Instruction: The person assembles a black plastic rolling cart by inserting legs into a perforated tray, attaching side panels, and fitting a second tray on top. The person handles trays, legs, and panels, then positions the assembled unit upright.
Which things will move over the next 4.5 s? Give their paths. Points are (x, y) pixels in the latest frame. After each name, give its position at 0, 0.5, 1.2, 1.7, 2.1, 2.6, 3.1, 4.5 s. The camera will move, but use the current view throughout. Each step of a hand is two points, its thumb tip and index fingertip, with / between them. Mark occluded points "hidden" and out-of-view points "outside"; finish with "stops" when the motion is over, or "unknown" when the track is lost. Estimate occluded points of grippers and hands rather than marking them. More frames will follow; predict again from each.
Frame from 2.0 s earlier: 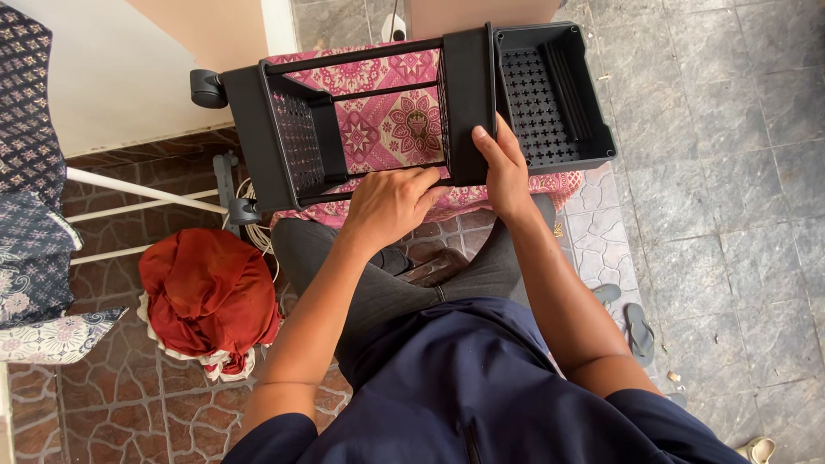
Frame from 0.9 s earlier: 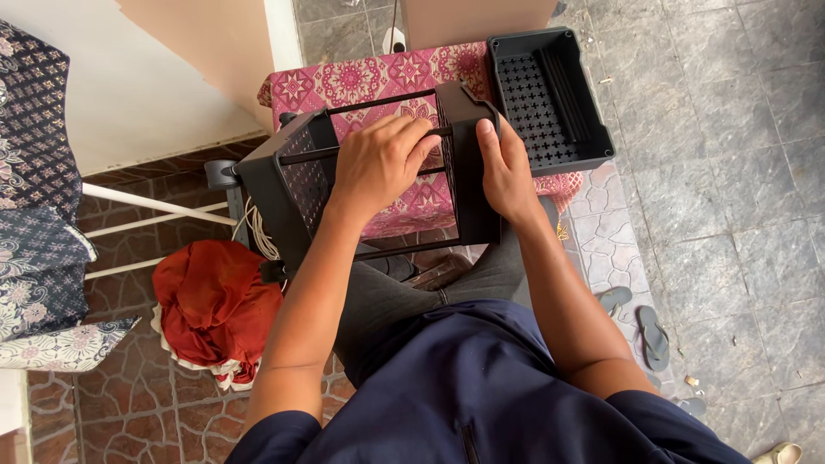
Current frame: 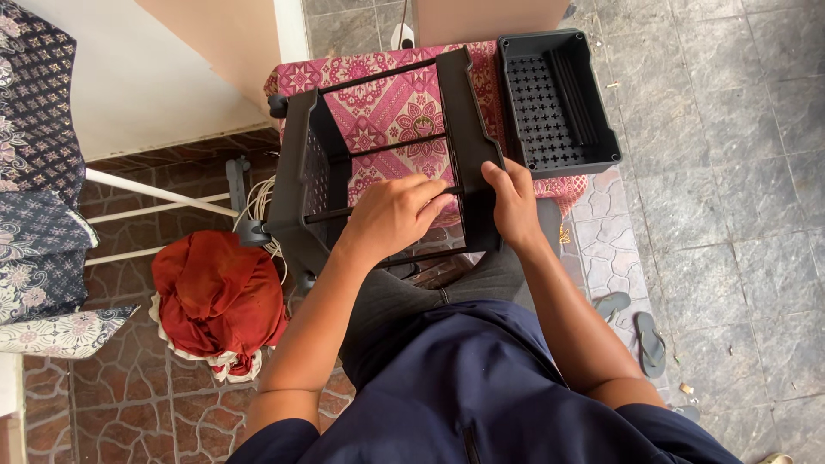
black two-tier rolling cart: (387, 168) (391, 175) (384, 150) (389, 152) (389, 131) (373, 135) (377, 168) (385, 173)
left hand: (449, 200)/(441, 189) (460, 232)/(454, 224) (428, 235)/(413, 237) (403, 70)/(384, 41) (402, 52)/(396, 40) (403, 92)/(394, 75) (422, 155)/(404, 142) (435, 171)/(417, 159)
right hand: (488, 166)/(471, 173) (478, 146)/(471, 150) (475, 150)/(473, 151) (476, 175)/(472, 170) (482, 176)/(480, 169) (472, 164)/(488, 177) (499, 108)/(495, 117) (490, 133)/(485, 142)

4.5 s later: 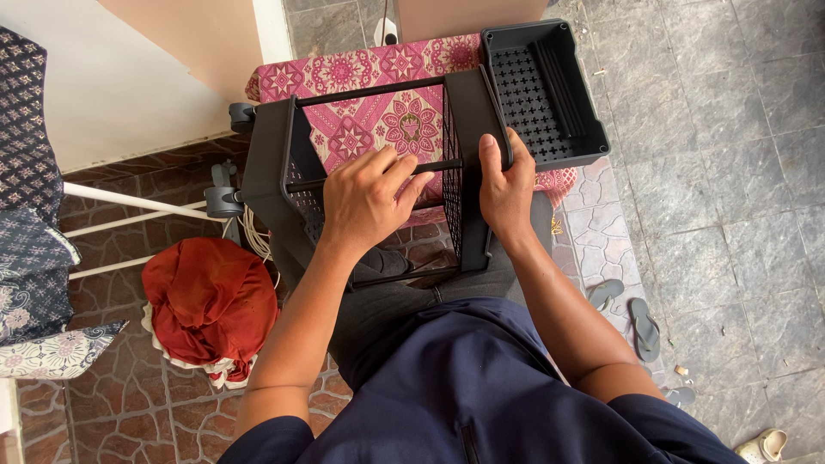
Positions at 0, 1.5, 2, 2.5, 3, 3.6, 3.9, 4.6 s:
black two-tier rolling cart: (380, 178) (388, 141) (382, 131) (380, 155) (373, 185) (378, 193) stops
left hand: (431, 176)/(412, 164) (302, 161)/(241, 140) (309, 178)/(252, 153) (336, 194)/(277, 172) (421, 150)/(412, 134) (429, 174)/(421, 159) (431, 179)/(422, 166) (437, 204)/(430, 183)
right hand: (487, 135)/(482, 144) (518, 159)/(513, 143) (483, 167)/(489, 127) (486, 133)/(496, 139) (493, 140)/(496, 156) (488, 152)/(487, 143) (486, 152)/(491, 139) (486, 164)/(484, 157)

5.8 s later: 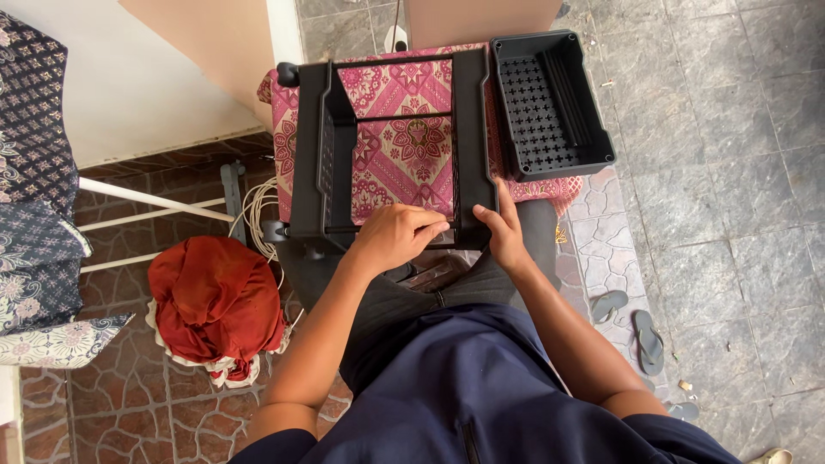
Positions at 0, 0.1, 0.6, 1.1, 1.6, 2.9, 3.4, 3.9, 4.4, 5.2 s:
black two-tier rolling cart: (393, 155) (393, 161) (400, 166) (391, 144) (395, 147) (391, 103) (391, 91) (396, 77) (403, 69) (396, 77)
left hand: (448, 225)/(444, 221) (446, 227)/(442, 224) (455, 241)/(450, 236) (463, 193)/(445, 169) (408, 162)/(392, 150) (323, 94)/(321, 59) (303, 108)/(319, 77) (384, 231)/(374, 206) (395, 209)/(376, 188) (384, 205)/(373, 195)
right hand: (481, 208)/(490, 177) (482, 208)/(480, 183) (473, 174)/(467, 170) (459, 194)/(462, 189) (426, 232)/(423, 190) (492, 127)/(474, 84) (434, 208)/(443, 191) (450, 206)/(448, 195) (454, 196)/(450, 185) (449, 195)/(444, 180)

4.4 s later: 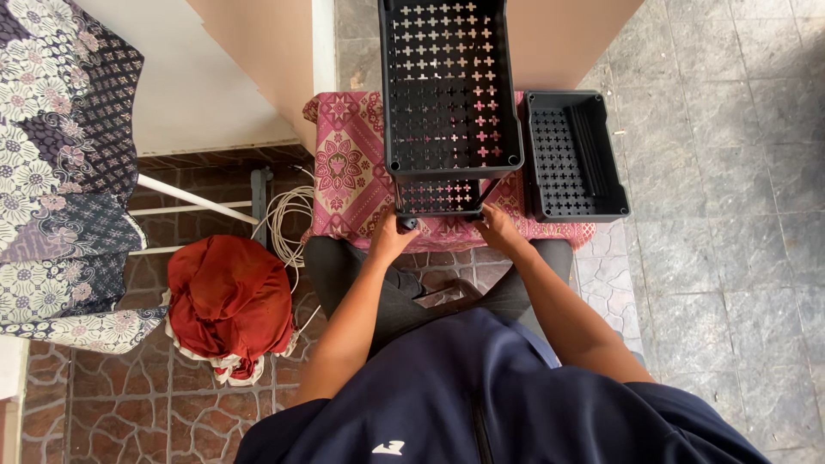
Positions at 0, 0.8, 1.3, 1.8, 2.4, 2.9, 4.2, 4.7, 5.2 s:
black two-tier rolling cart: (447, 106) (440, 112) (434, 95) (434, 95) (434, 95) (434, 95) (434, 95) (434, 95) (454, 96)
black tube leg: hidden hidden hidden hidden (572, 148) (571, 161) (569, 113) (479, 149) (549, 87)
left hand: (416, 230)/(401, 208) (406, 226)/(397, 215) (439, 242)/(427, 238) (557, 197)/(562, 190) (553, 203)/(570, 180) (565, 137)/(573, 110) (569, 154)/(578, 104) (487, 138)/(488, 95) (434, 177)/(414, 132)
right hand: (474, 223)/(471, 213) (470, 222)/(466, 207) (491, 224)/(493, 208) (600, 188)/(595, 186) (571, 188)/(579, 195) (579, 217)/(580, 216) (546, 192)/(524, 203) (477, 203)/(465, 187) (503, 125)/(522, 91)

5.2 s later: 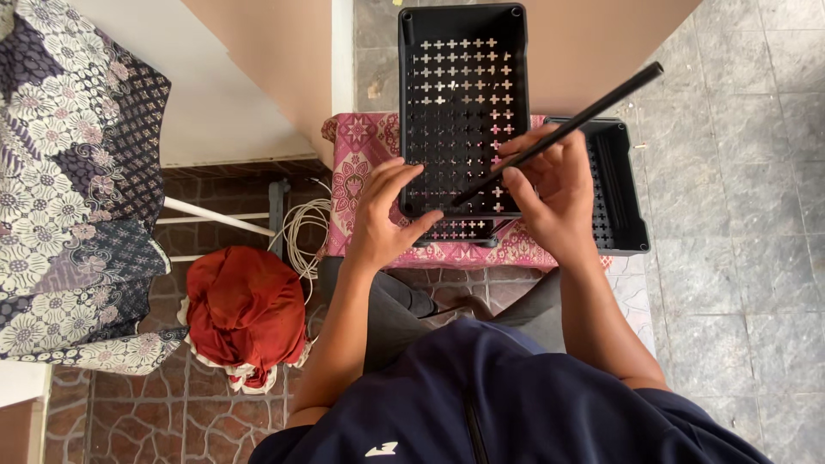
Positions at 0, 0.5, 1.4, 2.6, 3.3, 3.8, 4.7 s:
black two-tier rolling cart: (462, 126) (461, 134) (472, 134) (475, 143) (474, 140) (468, 137) (467, 134)
black tube leg: (557, 134) (505, 154) (417, 168) (393, 173) (398, 179) stops
left hand: (438, 212)/(419, 169) (443, 219)/(419, 182) (428, 212)/(428, 209) (426, 209)/(424, 199) (424, 208)/(419, 201) stops
right hand: (508, 168)/(529, 136) (474, 175)/(495, 150) (409, 160)/(436, 72) (422, 134)/(385, 107) (428, 153)/(407, 163) (436, 135)/(420, 181) (433, 132)/(413, 173)

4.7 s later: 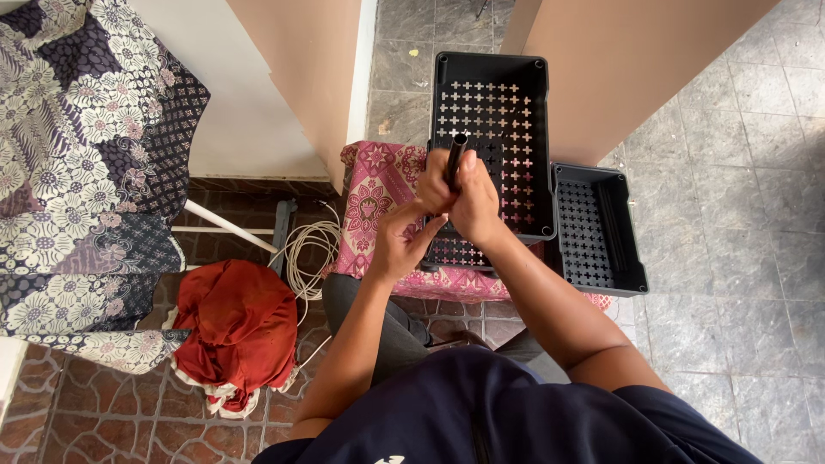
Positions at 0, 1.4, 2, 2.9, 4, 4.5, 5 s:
black two-tier rolling cart: (489, 160) (487, 165) (473, 154) (473, 154) (473, 154) (473, 154) (474, 145)
black tube leg: (449, 180) (445, 190) (421, 170) stops
black tube leg: hidden hidden hidden (584, 213) (637, 249) (679, 258) (630, 219)
left hand: (445, 219)/(442, 214) (433, 216)/(432, 203) (496, 286)/(489, 268) (560, 254)/(566, 238) (594, 244)/(597, 235) (569, 291)/(580, 265) (528, 223)/(516, 204)
right hand: (475, 149)/(447, 186) (438, 194)/(429, 195) (547, 246)/(547, 238) (568, 252)/(576, 246) (688, 261)/(693, 251) (771, 264)/(698, 259) (733, 231)/(647, 221)

